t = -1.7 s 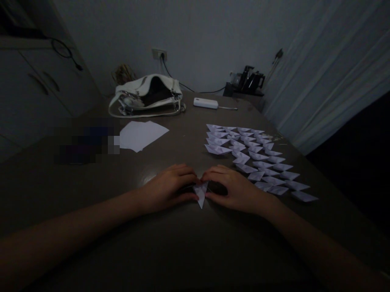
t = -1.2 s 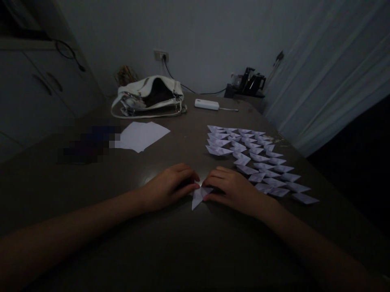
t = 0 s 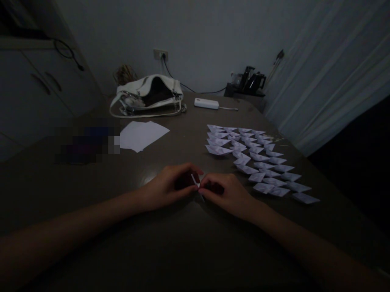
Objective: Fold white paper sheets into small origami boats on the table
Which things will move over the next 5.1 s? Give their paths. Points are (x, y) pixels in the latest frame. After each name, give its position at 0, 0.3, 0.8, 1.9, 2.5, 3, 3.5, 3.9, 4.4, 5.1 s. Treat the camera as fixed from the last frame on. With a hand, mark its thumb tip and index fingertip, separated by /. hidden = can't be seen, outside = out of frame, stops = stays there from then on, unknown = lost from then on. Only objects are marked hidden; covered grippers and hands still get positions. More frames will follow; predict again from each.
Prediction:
white origami paper boat: (199, 186) (198, 185) (198, 185) (199, 192) (201, 194) stops
left hand: (198, 188)/(201, 179) (199, 186)/(200, 178) (197, 185)/(197, 177) (192, 190)/(197, 188) (193, 196)/(202, 198) (189, 197)/(202, 201) (188, 200)/(198, 205) (190, 199)/(198, 205) (191, 201)/(198, 203) (189, 199)/(201, 202)
right hand: (200, 192)/(201, 192) (199, 192)/(200, 190) (203, 187)/(200, 180) (201, 190)/(203, 187) (204, 200)/(204, 196) (205, 198)/(203, 198) (206, 194)/(203, 193) (212, 204)/(201, 205) (212, 210)/(205, 211) (218, 200)/(210, 204)

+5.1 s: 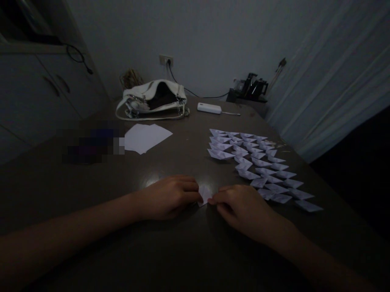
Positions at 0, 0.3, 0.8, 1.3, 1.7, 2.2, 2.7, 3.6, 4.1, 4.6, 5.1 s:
white origami paper boat: (204, 195) (204, 194) (205, 195) (204, 195) (204, 196) (204, 194) (206, 197) (203, 186) (193, 197) (187, 183) (188, 186)
left hand: (190, 202)/(202, 205) (191, 202)/(202, 207) (191, 206)/(198, 210) (190, 205)/(199, 209) (190, 205)/(197, 209) (191, 206)/(198, 208) (193, 198)/(207, 204) (202, 191)/(197, 191) (196, 193)/(196, 191) (188, 174)/(186, 175) (192, 179)/(189, 174)
right hand: (220, 204)/(211, 208) (215, 204)/(205, 205) (215, 203)/(205, 206) (215, 208)/(204, 212) (219, 200)/(215, 208) (218, 200)/(212, 207) (219, 196)/(205, 195) (201, 188)/(203, 189) (196, 193)/(200, 192) (182, 179)/(191, 181) (190, 179)/(192, 180)

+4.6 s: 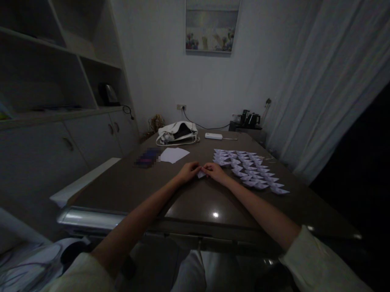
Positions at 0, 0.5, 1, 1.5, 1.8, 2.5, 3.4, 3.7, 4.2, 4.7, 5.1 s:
white origami paper boat: (201, 173) (202, 174) (202, 171) (202, 172) (202, 172) (201, 172) (201, 171) (202, 170) (202, 169) (202, 166) (203, 164)
left hand: (201, 167)/(200, 170) (204, 169)/(202, 170) (203, 169)/(200, 169) (202, 170)/(200, 171) (202, 170)/(199, 171) (201, 169)/(199, 170) (199, 167)/(198, 168) (198, 166)/(198, 167) (198, 166)/(197, 167) (197, 164)/(196, 165) (196, 163)/(194, 164)
right hand: (199, 168)/(203, 172) (203, 169)/(204, 172) (204, 169)/(204, 169) (204, 170)/(204, 170) (204, 170)/(203, 170) (205, 169)/(204, 169) (207, 167)/(206, 168) (207, 166)/(207, 167) (208, 166)/(208, 166) (210, 164)/(210, 164) (212, 162)/(214, 164)

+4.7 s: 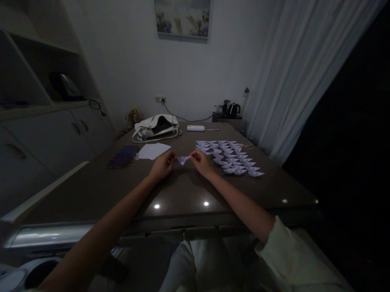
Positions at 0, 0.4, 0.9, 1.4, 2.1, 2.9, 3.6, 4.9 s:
left hand: (177, 159)/(175, 159) (175, 157)/(174, 158) (175, 155)/(173, 157) (181, 161)/(178, 156) (182, 164)/(181, 162) (182, 163)/(180, 165) (183, 164)/(180, 167) (184, 167)/(180, 171)
right hand: (190, 157)/(190, 157) (192, 155)/(194, 156) (194, 153)/(196, 152) (192, 156)/(194, 155) (188, 158)/(191, 158) (183, 166)/(185, 167) stops

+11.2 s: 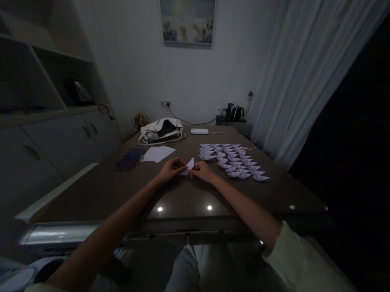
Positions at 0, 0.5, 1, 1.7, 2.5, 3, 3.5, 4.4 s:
white origami paper boat: (188, 167) (190, 163) stops
left hand: (188, 168)/(186, 166) (188, 167)/(187, 172) (190, 164)/(189, 169) (190, 161)/(187, 172) (184, 155)/(185, 167) (184, 155)/(185, 166) (186, 158)/(186, 166) (189, 163)/(185, 170)
right hand: (186, 172)/(190, 175) (186, 166)/(189, 171) (188, 159)/(191, 168) (191, 156)/(196, 170) (197, 152)/(200, 167) (198, 152)/(200, 166) (196, 153)/(198, 165) (189, 156)/(194, 169)

